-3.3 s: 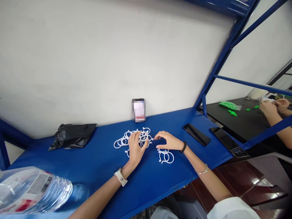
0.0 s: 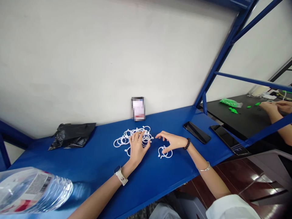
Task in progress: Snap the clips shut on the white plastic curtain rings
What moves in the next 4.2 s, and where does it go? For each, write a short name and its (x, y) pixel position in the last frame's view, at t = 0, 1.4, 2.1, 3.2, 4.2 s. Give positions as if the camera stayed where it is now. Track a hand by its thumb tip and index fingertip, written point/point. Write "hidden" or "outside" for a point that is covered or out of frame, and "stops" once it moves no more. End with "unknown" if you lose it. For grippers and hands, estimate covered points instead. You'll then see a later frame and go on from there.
white plastic curtain ring: (163, 151) (154, 138) (150, 136) (149, 137) (151, 139)
left hand: (148, 140)/(147, 131) (156, 147)/(154, 138) (150, 140)/(150, 140) (151, 141)/(150, 142) (153, 142)/(150, 144)
right hand: (162, 153)/(155, 139) (155, 133)/(156, 133) (155, 132)/(154, 133) (155, 132)/(152, 133) (155, 134)/(153, 135)

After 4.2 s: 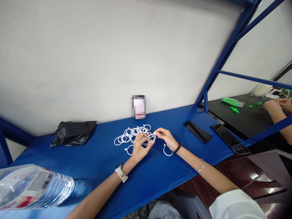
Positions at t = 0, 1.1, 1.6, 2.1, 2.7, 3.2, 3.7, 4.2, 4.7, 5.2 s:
white plastic curtain ring: (168, 150) (168, 150) (153, 141) (152, 138) (151, 137) (152, 137) (152, 138) (166, 129) (164, 132) hidden
left hand: (154, 141)/(151, 143) (148, 140)/(152, 139) (154, 143)/(156, 140) (153, 142)/(153, 141) (151, 139)/(151, 139) (153, 140)/(151, 143) (153, 139)/(151, 143) (146, 137)/(148, 132) (146, 138)/(147, 133) (146, 137)/(149, 135)
right hand: (155, 133)/(154, 134) (168, 145)/(161, 147) (158, 139)/(156, 139) (156, 134)/(154, 133) (156, 133)/(154, 133) (156, 134)/(155, 134) (155, 134)/(155, 135) (166, 124)/(164, 125) (161, 129)/(159, 130) (158, 132)/(156, 133)

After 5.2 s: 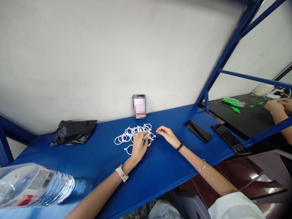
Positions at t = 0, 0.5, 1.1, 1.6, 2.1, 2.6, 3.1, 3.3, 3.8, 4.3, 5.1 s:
white plastic curtain ring: hidden hidden (165, 132) (166, 131) (151, 137) (153, 140) (153, 140) (153, 138) (169, 129) (169, 130) (169, 133)
left hand: (147, 137)/(149, 134) (150, 135)/(151, 133) (130, 129)/(134, 129) (128, 133)/(132, 133) (151, 137)/(153, 134) (156, 139)/(153, 147) (152, 137)/(147, 146) (151, 133)/(151, 142) (151, 138)/(152, 136) (149, 137)/(152, 138) (155, 139)/(154, 146)
right hand: (159, 131)/(157, 133) (157, 132)/(154, 131) (165, 127)/(162, 126) (164, 131)/(165, 131) (156, 137)/(157, 139) (154, 138)/(156, 144) (156, 136)/(160, 140) (157, 131)/(160, 137) (167, 124)/(168, 128) (159, 131)/(156, 128) (155, 137)/(155, 143)

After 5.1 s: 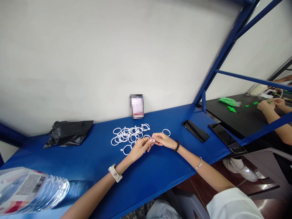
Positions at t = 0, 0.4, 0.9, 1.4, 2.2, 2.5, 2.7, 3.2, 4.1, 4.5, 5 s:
white plastic curtain ring: (151, 141) (150, 142) (152, 134) (162, 130) stops
white plastic curtain ring: hidden hidden hidden (148, 139) (149, 143) (149, 143) (150, 142) (149, 137) (158, 133) stops
white plastic curtain ring: hidden (148, 150) (148, 150) (148, 150) (148, 150) (148, 150) (148, 150) (148, 150) (146, 144) (148, 142) (150, 142)
left hand: (152, 139)/(152, 146) (153, 140)/(148, 149) (148, 135)/(151, 136) (148, 140)/(150, 140) (151, 141)/(151, 145) (152, 141)/(150, 148) (151, 140)/(149, 148) (148, 136)/(151, 140) (146, 137)/(149, 139) (150, 140)/(151, 145) (152, 141)/(150, 149)
right hand: (152, 137)/(153, 143) (152, 138)/(155, 143) (156, 128)/(157, 135) (160, 127)/(161, 133) (151, 141)/(151, 144) (151, 139)/(152, 145) (152, 138)/(153, 143) (153, 132)/(153, 138) (148, 146)/(149, 147) (150, 140)/(151, 143) (154, 140)/(153, 144)

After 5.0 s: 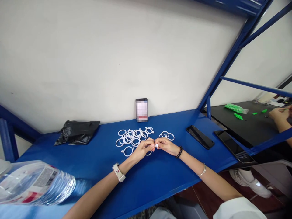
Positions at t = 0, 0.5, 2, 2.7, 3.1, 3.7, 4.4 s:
white plastic curtain ring: (154, 145) (154, 145) (161, 140) hidden hidden hidden hidden
white plastic curtain ring: hidden hidden (143, 137) (155, 143) (156, 143) (157, 140) (168, 133)
left hand: (156, 144)/(154, 153) (155, 143)/(152, 152) (147, 142)/(148, 143) (157, 142)/(156, 145) (158, 143)/(157, 148) (155, 137)/(158, 142) (147, 141)/(152, 139)
right hand: (158, 144)/(157, 147) (159, 144)/(159, 146) (157, 139)/(157, 141) (155, 142)/(155, 143) (159, 142)/(159, 148) (163, 135)/(163, 142) (166, 128)/(166, 135)

